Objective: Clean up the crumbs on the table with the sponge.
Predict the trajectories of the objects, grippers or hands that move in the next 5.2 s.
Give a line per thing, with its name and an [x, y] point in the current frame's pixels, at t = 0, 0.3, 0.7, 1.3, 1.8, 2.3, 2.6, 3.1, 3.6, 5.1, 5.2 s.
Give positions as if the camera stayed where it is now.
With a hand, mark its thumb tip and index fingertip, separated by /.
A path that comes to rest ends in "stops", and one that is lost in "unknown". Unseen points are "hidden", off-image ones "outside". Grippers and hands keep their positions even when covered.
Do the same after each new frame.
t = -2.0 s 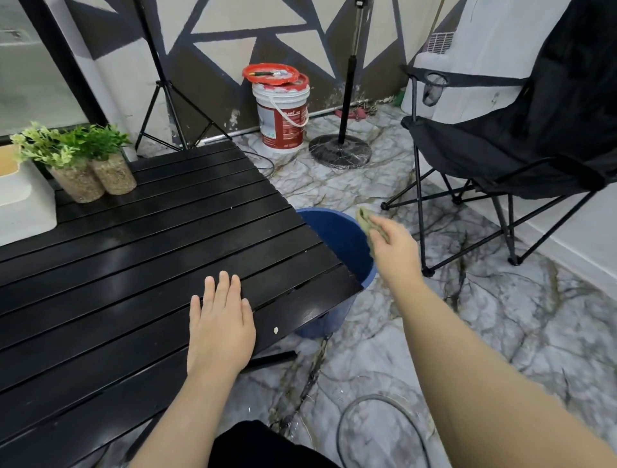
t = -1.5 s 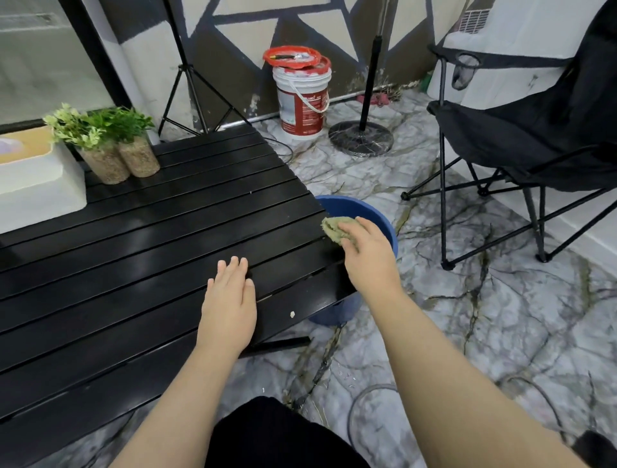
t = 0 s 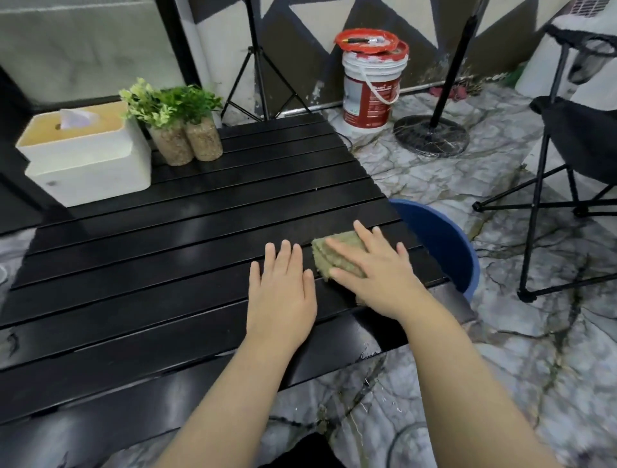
green sponge: [337, 254] [398, 217] [392, 284] [381, 286] [209, 333] [153, 360] [232, 326] [202, 333] [202, 301] outside [2, 370]
left hand: [305, 268]/[293, 239] [306, 273]/[293, 244] [298, 310]/[288, 274] [298, 317]/[287, 279] [109, 375]/[111, 328] [93, 375]/[100, 328] [1, 403]/[8, 354] [0, 404]/[7, 355] [6, 355]/[16, 313] outside outside
right hand: [338, 258]/[332, 229] [411, 220]/[401, 201] [382, 289]/[384, 262] [379, 302]/[379, 283] [200, 358]/[204, 317] [146, 384]/[150, 339] [222, 346]/[234, 317] [205, 353]/[214, 316] [203, 311]/[213, 281] outside [7, 369]/[17, 358]

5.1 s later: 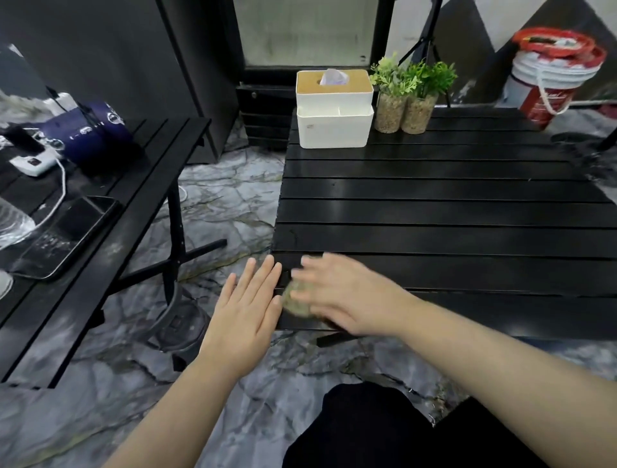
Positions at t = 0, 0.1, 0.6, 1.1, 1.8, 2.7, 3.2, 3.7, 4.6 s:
green sponge: [298, 300] [295, 250] [305, 315] [345, 252] [441, 221] [510, 265] [568, 263] [507, 228] [412, 195]
left hand: [276, 299]/[278, 260] [274, 298]/[276, 259] [278, 298]/[277, 261] [325, 229]/[323, 207] [350, 232]/[350, 207] [465, 240]/[458, 212] [474, 231]/[464, 205] [471, 197]/[464, 176] [384, 194]/[378, 175]
right hand: [314, 308]/[299, 298] [305, 250]/[297, 246] [321, 325]/[303, 314] [359, 270]/[348, 256] [446, 241]/[432, 227] [539, 272]/[516, 259] [586, 274]/[554, 253] [529, 238]/[506, 222] [423, 212]/[407, 195]

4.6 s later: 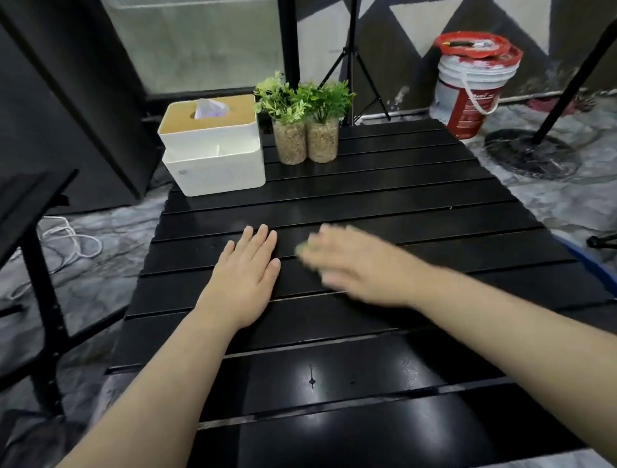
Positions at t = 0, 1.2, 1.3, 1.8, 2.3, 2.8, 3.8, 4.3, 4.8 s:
green sponge: [308, 254] [229, 246] [238, 226] [233, 285] [220, 322] [330, 312] [470, 325] [587, 341] [195, 419]
left hand: [276, 255]/[272, 227] [179, 273]/[181, 241] [178, 272]/[178, 239] [126, 419]/[141, 352] [121, 432]/[141, 355] [221, 398]/[227, 332] [413, 356]/[400, 304] [424, 371]/[412, 317] [90, 442]/[110, 376]
right hand: [322, 276]/[304, 253] [235, 257]/[220, 245] [235, 233]/[228, 220] [229, 290]/[228, 276] [211, 344]/[208, 324] [330, 324]/[324, 292] [481, 363]/[463, 320] [560, 366]/[552, 318] outside/[195, 410]

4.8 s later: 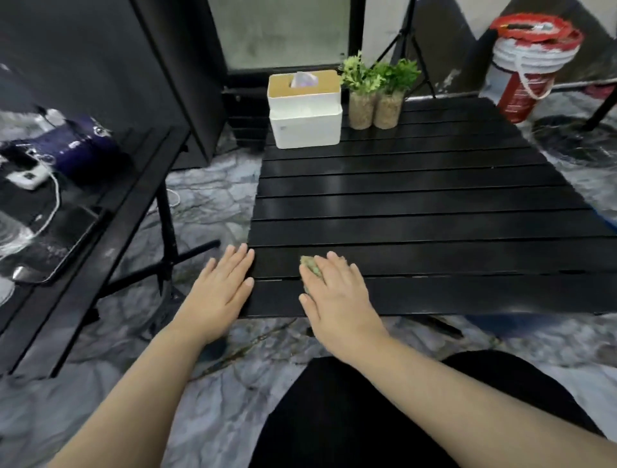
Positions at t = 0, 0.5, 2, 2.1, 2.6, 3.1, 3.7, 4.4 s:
green sponge: [312, 268] [315, 258] [348, 180] [346, 172] [348, 156] [399, 146] [484, 143] [433, 149]
left hand: [251, 274]/[251, 248] [286, 224]/[299, 205] [293, 179]/[296, 162] [292, 179]/[295, 160] [282, 185]/[278, 167] [301, 175]/[299, 156] [359, 164]/[355, 147] [404, 160]/[399, 145]
right hand: [305, 293]/[306, 270] [300, 282]/[301, 259] [354, 187]/[348, 171] [332, 187]/[331, 175] [347, 165]/[348, 154] [405, 152]/[404, 140] [465, 152]/[471, 141] [432, 164]/[431, 148]

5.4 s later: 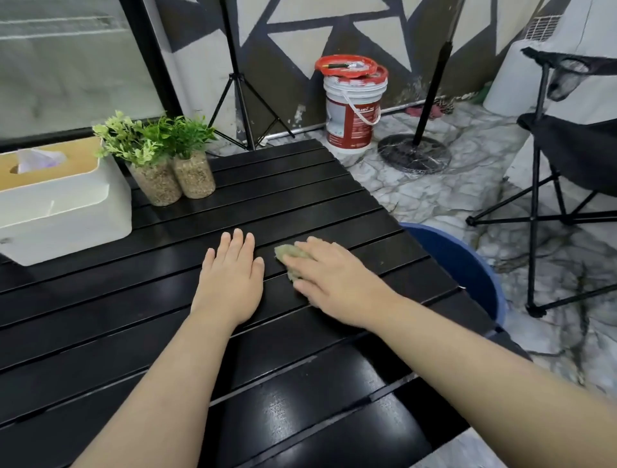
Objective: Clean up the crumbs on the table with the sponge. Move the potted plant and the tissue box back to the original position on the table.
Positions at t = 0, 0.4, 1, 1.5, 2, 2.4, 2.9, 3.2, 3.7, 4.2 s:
green sponge: [291, 260] [305, 291] [371, 332] [413, 412] [436, 462] [536, 410] [446, 346] [443, 327] [439, 292] [439, 292]
left hand: [255, 256]/[246, 229] [262, 315]/[252, 280] [281, 353]/[262, 310] [293, 367]/[278, 323] [342, 400]/[322, 344] [341, 398]/[321, 343] [379, 341]/[357, 299] [386, 337]/[361, 297] [170, 196]/[154, 193] [165, 166]/[143, 160]
right hand: [297, 283]/[285, 258] [306, 315]/[297, 286] [363, 327]/[351, 298] [413, 383]/[398, 361] [407, 424]/[386, 395] [473, 338]/[446, 314] [412, 328]/[401, 302] [409, 322]/[399, 307] [231, 194]/[230, 187] [169, 165]/[198, 146]

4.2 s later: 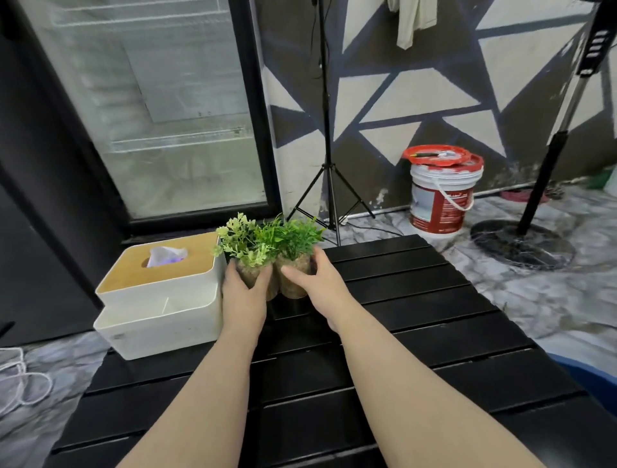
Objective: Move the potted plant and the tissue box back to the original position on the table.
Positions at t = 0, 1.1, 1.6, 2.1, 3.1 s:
light green potted plant: [251, 261] [375, 234] [371, 229] stops
dark green potted plant: [296, 260] [421, 236] [420, 228] stops
white tissue box with wooden lid: [162, 295] [162, 295] [162, 295] [170, 288] [434, 287]
left hand: [271, 265]/[250, 256] [392, 238]/[362, 227] [221, 305]/[233, 303] [102, 278]/[128, 275] [431, 278]/[402, 265]
right hand: [277, 268]/[302, 243] [418, 244]/[430, 224] [314, 280]/[315, 275] [179, 268]/[189, 257] [546, 247]/[483, 258]

